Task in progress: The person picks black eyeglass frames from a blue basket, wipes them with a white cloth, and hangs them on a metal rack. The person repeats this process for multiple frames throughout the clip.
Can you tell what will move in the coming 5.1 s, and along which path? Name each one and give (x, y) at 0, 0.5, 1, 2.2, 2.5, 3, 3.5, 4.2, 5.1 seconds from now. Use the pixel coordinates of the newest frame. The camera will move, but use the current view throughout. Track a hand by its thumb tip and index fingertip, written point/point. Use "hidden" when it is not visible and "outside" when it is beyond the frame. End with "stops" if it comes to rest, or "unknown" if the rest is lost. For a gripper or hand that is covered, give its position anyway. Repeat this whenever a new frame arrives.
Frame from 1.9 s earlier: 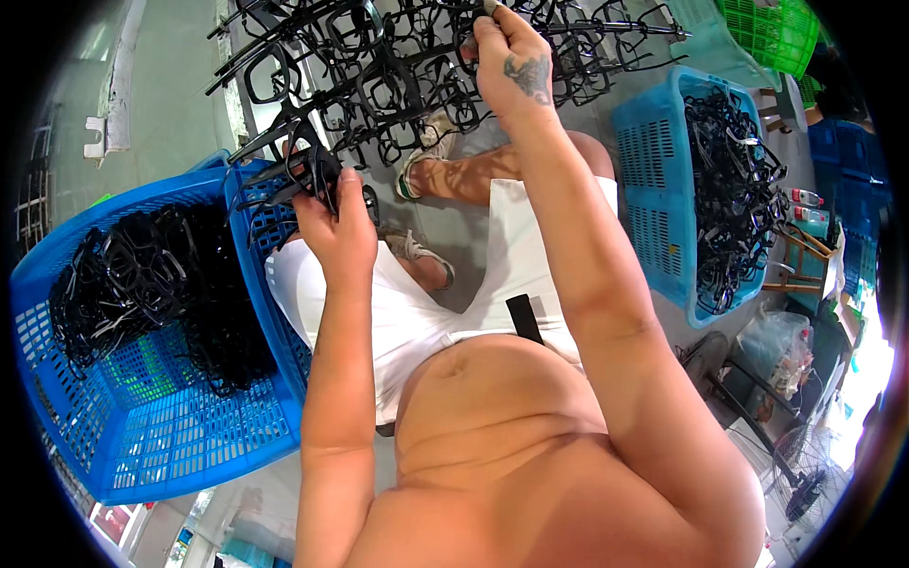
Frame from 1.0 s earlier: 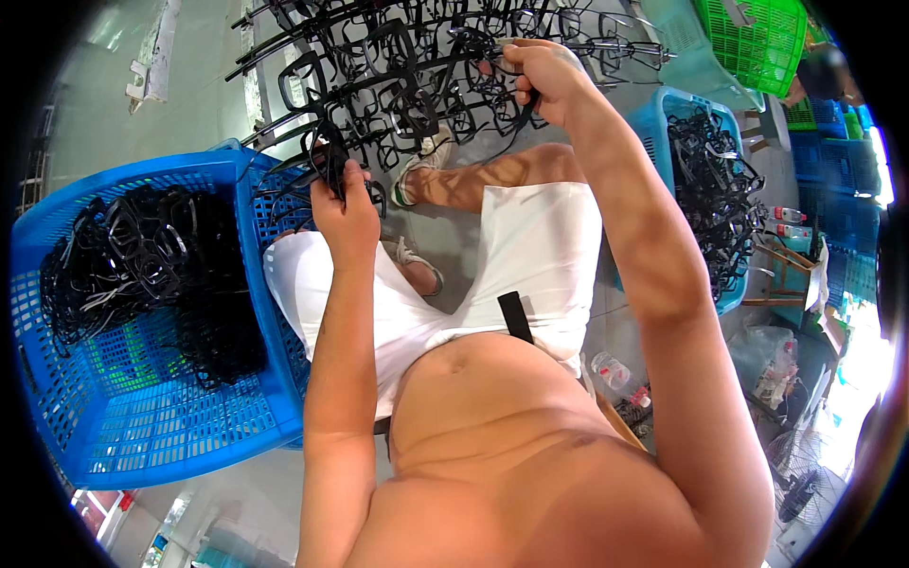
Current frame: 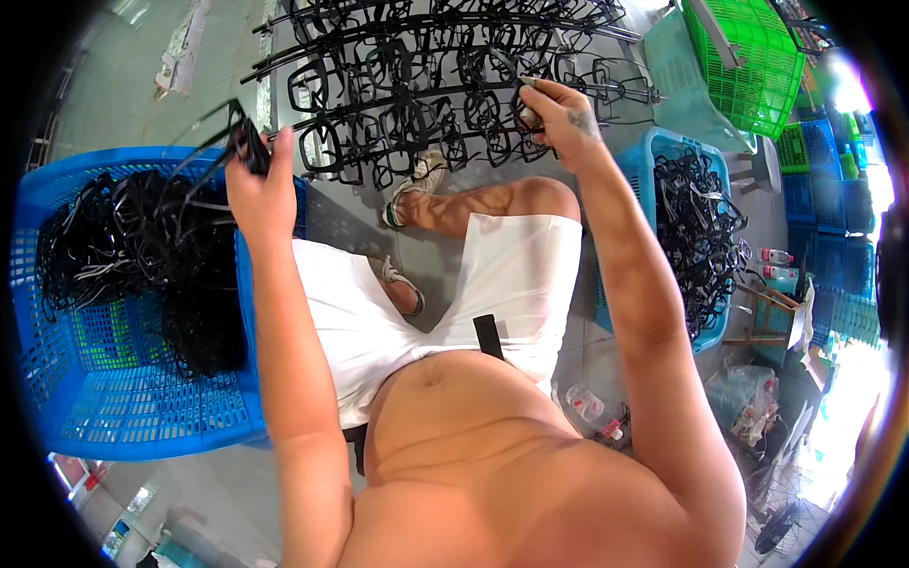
bunch of black eyeglass frames: (247, 145) (291, 130) (294, 133) (312, 261) (358, 267) (273, 190) (300, 166) (366, 246) (273, 131)
black eyeglass frame: (511, 92) (486, 79) (476, 77) hidden hidden hidden hidden hidden hidden
black eyeglass frame: hidden hidden hidden hidden (400, 278) (582, 98) (541, 73) (526, 100) hidden
left hand: (295, 136)/(281, 147) (330, 126)/(308, 124) (326, 121)/(317, 131) (230, 252)/(292, 208) (258, 243)/(344, 201) (264, 159)/(270, 157) (293, 139)/(292, 136) (313, 220)/(335, 204) (269, 90)/(277, 97)
right hand: (525, 90)/(521, 87) (508, 69)/(503, 71) (490, 90)/(484, 77) (490, 109)/(489, 90) (423, 279)/(433, 269) (582, 109)/(577, 88) (554, 69)/(543, 64) (466, 206)/(473, 158) (615, 81)/(606, 73)

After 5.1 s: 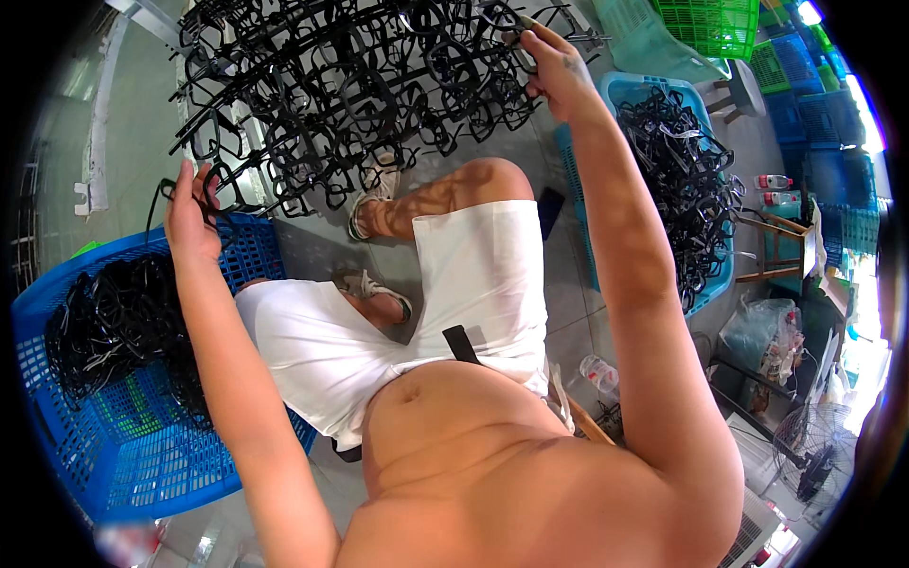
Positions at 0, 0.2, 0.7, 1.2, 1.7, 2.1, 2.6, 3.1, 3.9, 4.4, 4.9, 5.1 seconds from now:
bunch of black eyeglass frames: (203, 199) (210, 185) (211, 290) hidden hidden hidden hidden hidden hidden hidden hidden hidden
black eyeglass frame: (511, 40) (507, 42) (514, 47) (518, 132) (561, 35) (551, 32) (555, 38) (623, 65) hidden hidden hidden hidden
black metal rod loaded with frames: (376, 85) (376, 85) (376, 85) (376, 85) (376, 85) (376, 85) (392, 84) (384, 33) hidden hidden hidden hidden
black metal rod with hooks: hidden hidden hidden hidden hidden hidden hidden hidden (368, 26) (370, 27) (408, 87) (383, 102)
left hand: (186, 164)/(199, 165) (203, 153)/(211, 157) (143, 301)/(170, 256) (180, 207)/(227, 164) (200, 155)/(209, 162) (200, 152)/(209, 159) (184, 223)/(220, 190) (82, 121)/(139, 57) (111, 125)/(136, 110) (183, 154)/(204, 139) (195, 195)/(207, 178) (221, 183)/(231, 172)
right hand: (531, 36)/(522, 30) (520, 31)/(509, 25) (523, 37)/(518, 28) (538, 173)/(531, 147) (578, 33)/(570, 25) (573, 25)/(561, 25) (592, 51)/(586, 34) (638, 85)/(639, 72) outside outside (558, 30)/(551, 35) (570, 42)/(561, 52)

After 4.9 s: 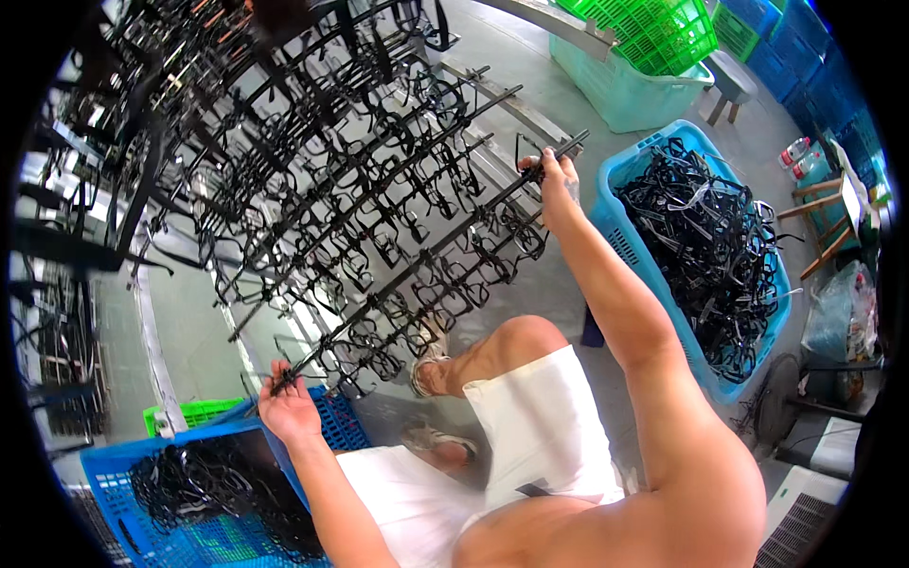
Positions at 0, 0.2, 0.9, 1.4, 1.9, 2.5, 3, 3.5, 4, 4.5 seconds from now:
black metal rod with hooks: (426, 258) (407, 279) (396, 280) stops
bunch of black eyeglass frames: hidden hidden (266, 539) (283, 513) (228, 563) (309, 548) (360, 517) (316, 550) (290, 537) (295, 525)
black eyeglass frame: hidden hidden hidden hidden hidden hidden hidden (412, 552) (303, 361) (310, 356)
left hand: (261, 384)/(269, 370) (282, 376)/(289, 365) (253, 491)/(258, 481) (273, 508)/(275, 508) (213, 549)/(223, 548) (272, 511)/(279, 486) (341, 541)/(340, 474) (286, 530)/(293, 483) (260, 533)/(263, 501) (271, 529)/(279, 488)
right hand: (543, 149)/(539, 154) (559, 154)/(557, 166) (583, 307)/(561, 309) (515, 343)/(502, 343) (450, 398)/(439, 394) (311, 501)/(306, 484) (395, 480)/(380, 471) (432, 546)/(407, 522) (310, 373)/(314, 342) (304, 355)/(307, 337)

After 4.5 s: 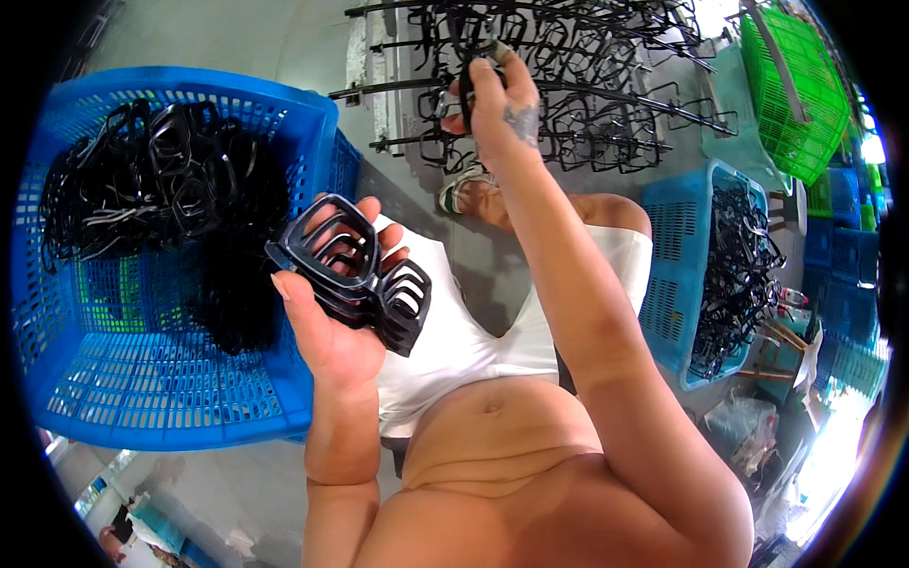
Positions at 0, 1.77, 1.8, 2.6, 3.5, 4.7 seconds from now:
bunch of black eyeglass frames: (355, 277) (435, 155) (434, 153) (476, 195) (461, 177) (361, 269)
left hand: (277, 282)/(326, 209) (458, 130)/(454, 117) (456, 125)/(453, 112) (420, 190)/(440, 147) (425, 127)/(444, 120) (379, 232)/(405, 187)
right hand: (478, 64)/(475, 55) (567, 96)/(558, 82) (568, 98)/(560, 83) (565, 94)/(585, 78) (637, 110)/(625, 95) (678, 286)/(684, 199)

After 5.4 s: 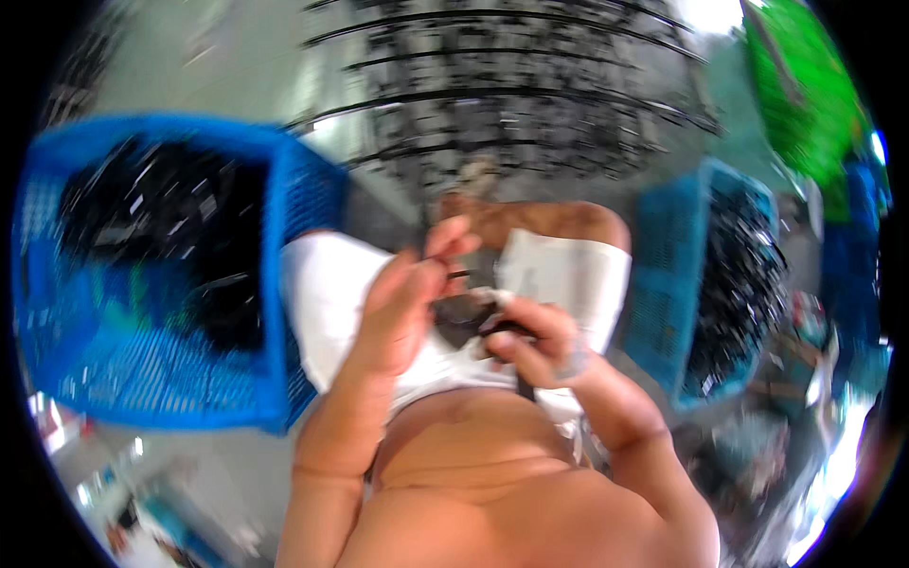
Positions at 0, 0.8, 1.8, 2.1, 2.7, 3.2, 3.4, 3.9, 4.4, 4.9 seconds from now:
bunch of black eyeglass frames: (454, 291) (359, 121) hidden hidden hidden hidden hidden hidden hidden hidden
bunch of black eyeglass frames: hidden hidden (207, 322) (207, 322) (211, 288) (111, 327) (72, 340) (86, 334) (281, 299) (375, 277)
left hand: (413, 264)/(453, 227) (346, 95)/(359, 107) (144, 352)/(143, 342) (185, 332)/(182, 331) (208, 296)/(208, 289) (100, 336)/(98, 324) (72, 357)/(69, 342) (79, 348)/(79, 329) (249, 342)/(259, 285) (317, 336)/(402, 236)
right hand: (502, 340)/(489, 298) (633, 105)/(630, 96) (638, 216)/(636, 198) (604, 219)/(593, 202) (591, 238)/(581, 225) (563, 244)/(554, 233) (546, 243)/(536, 238) (496, 274)/(485, 267) (373, 329)/(360, 268) (480, 320)/(461, 290)

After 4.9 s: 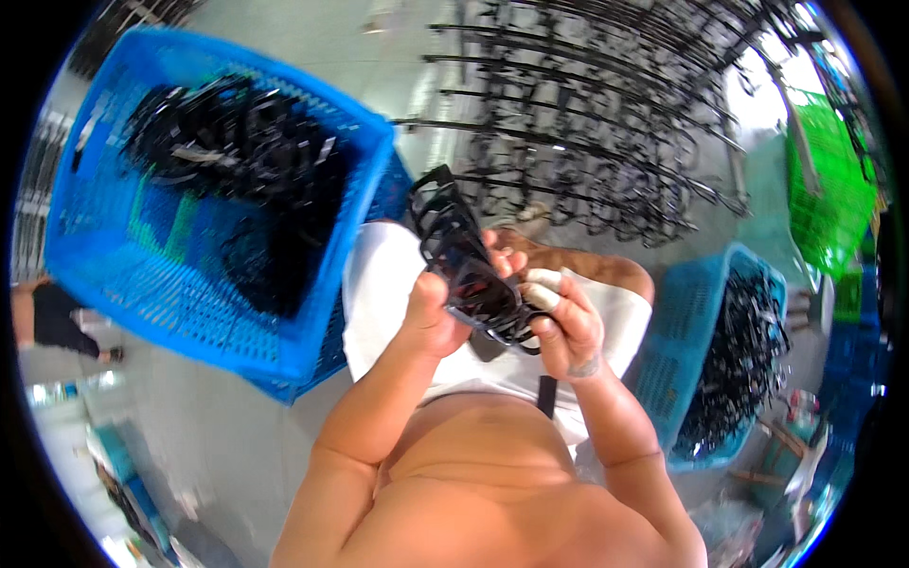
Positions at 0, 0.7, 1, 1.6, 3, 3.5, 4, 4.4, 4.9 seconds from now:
bunch of black eyeglass frames: (466, 258) (517, 247) (478, 267) hidden (531, 291) (538, 268) (542, 262) (596, 272) (478, 216)
black eyeglass frame: hidden hidden hidden hidden (631, 333) (706, 192) stops
black eyeglass frame: hidden hidden hidden hidden hidden hidden hidden (631, 277) (749, 223)
left hand: (411, 288)/(488, 237) (467, 261)/(484, 211) (417, 245)/(474, 228) (520, 431)/(532, 407) (465, 248)/(520, 220) (476, 238)/(496, 215) (485, 222)/(503, 208) (567, 268)/(560, 228) (437, 181)/(431, 158)
right hand: (532, 318)/(525, 289) (595, 315)/(583, 287) (556, 324)/(551, 300) (500, 405)/(484, 345) (657, 346)/(659, 301) (721, 197)/(712, 184) (720, 193)/(718, 187) (633, 342)/(614, 291) (755, 236)/(752, 220)

